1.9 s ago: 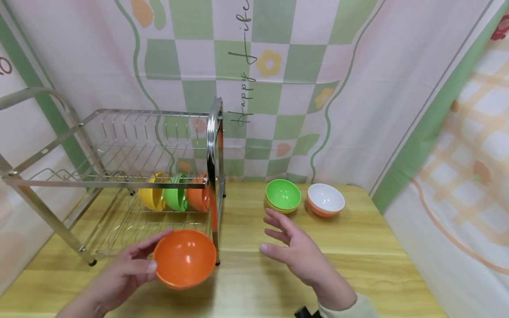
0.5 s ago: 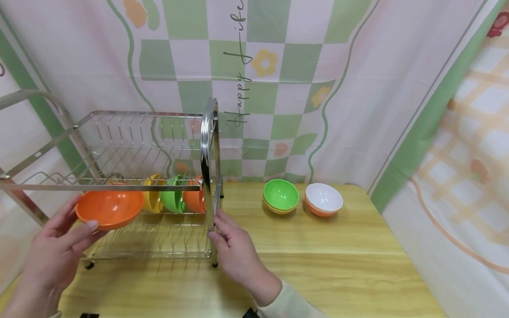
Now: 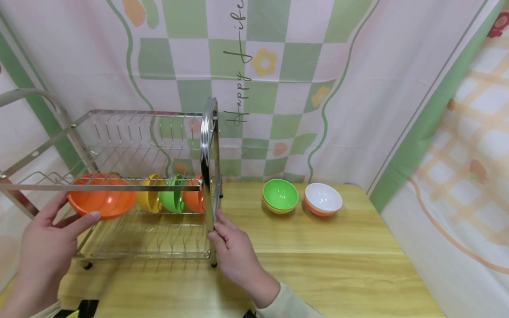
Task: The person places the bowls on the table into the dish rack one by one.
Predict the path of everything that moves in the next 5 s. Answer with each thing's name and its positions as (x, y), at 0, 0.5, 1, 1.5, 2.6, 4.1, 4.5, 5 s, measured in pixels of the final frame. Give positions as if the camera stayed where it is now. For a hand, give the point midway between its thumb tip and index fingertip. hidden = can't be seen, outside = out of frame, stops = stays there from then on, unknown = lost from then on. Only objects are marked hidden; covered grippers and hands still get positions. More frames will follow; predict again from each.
dark orange bowl: (102, 197) (106, 197) (119, 198) (123, 197) (128, 195) (123, 196) stops
left hand: (97, 197) (116, 198) (133, 200) (137, 197) (143, 192) (151, 191) (173, 202) (200, 210)
right hand: (218, 227) (218, 228) (218, 228) (219, 229) (219, 228) (220, 228) (230, 218) (265, 204)

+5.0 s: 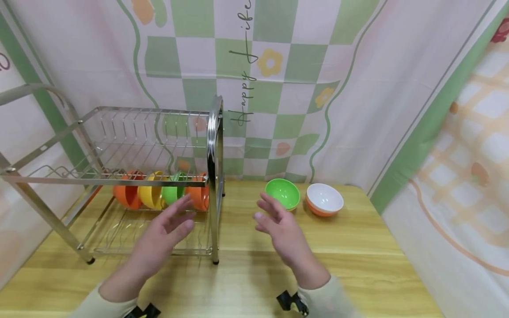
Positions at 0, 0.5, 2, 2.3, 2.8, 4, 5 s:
left hand: (204, 207) (221, 218) (227, 225) stops
right hand: (268, 203) (324, 189) (356, 186) (348, 194) (348, 196) (352, 197) (354, 194)

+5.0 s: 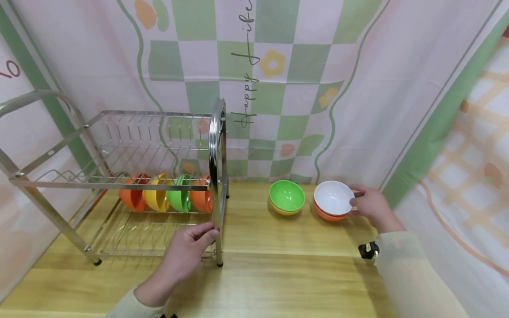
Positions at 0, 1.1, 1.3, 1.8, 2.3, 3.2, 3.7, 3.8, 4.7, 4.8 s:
white bowl: (334, 198) (325, 202) (320, 207) (307, 219) (296, 229) (283, 252) (279, 257) (278, 257) (239, 289) (224, 290)
left hand: (231, 227) (231, 228) (231, 228) (230, 229) (229, 239) (263, 241) (267, 243) (267, 244) (235, 264) (222, 265)
right hand: (360, 195) (349, 199) (343, 204) (332, 214) (320, 224) (307, 240) (304, 244) (303, 244) (300, 237) (295, 236)

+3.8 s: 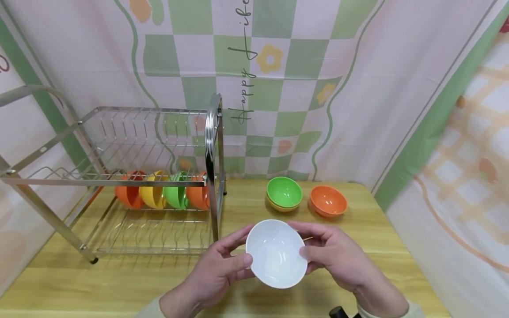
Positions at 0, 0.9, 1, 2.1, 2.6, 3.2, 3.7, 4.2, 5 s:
white bowl: (276, 254) (237, 285) (221, 287) (171, 231) (172, 231) (171, 230) (178, 226) (182, 226) (193, 225)
left hand: (264, 240) (232, 261) (220, 262) (167, 217) (167, 217) (168, 217) (183, 214) (192, 215) (207, 215)
right hand: (301, 241) (297, 234) (292, 233) (226, 215) stops

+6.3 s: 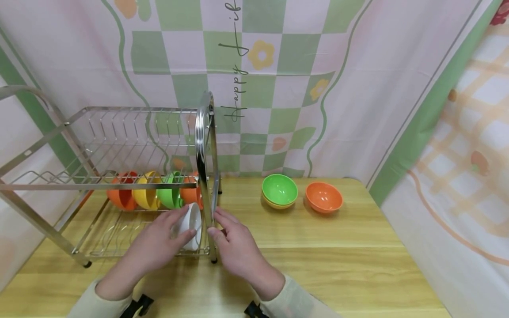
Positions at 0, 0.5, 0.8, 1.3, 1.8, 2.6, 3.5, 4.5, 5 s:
left hand: (204, 214) (201, 206) (206, 209) (215, 213) stops
right hand: (221, 217) (221, 218) (234, 213) (283, 198) (344, 185) (362, 190) (346, 197) (340, 198) (338, 199)

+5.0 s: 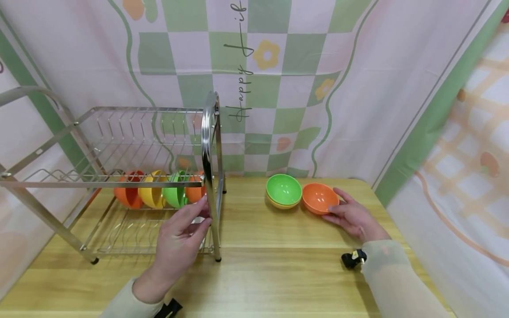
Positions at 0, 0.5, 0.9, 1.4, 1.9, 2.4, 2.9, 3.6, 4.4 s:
light orange bowl: (321, 199) (325, 199) (332, 199) (323, 207) (305, 219) (291, 233) (277, 248) (267, 254) (240, 282)
left hand: (221, 210) (221, 210) (221, 210) (225, 215) (225, 220) (240, 242) (258, 242) (256, 244) (230, 261)
right hand: (343, 199) (347, 200) (354, 201) (345, 206) (329, 216) (317, 228) (305, 240) (295, 244) (296, 213)

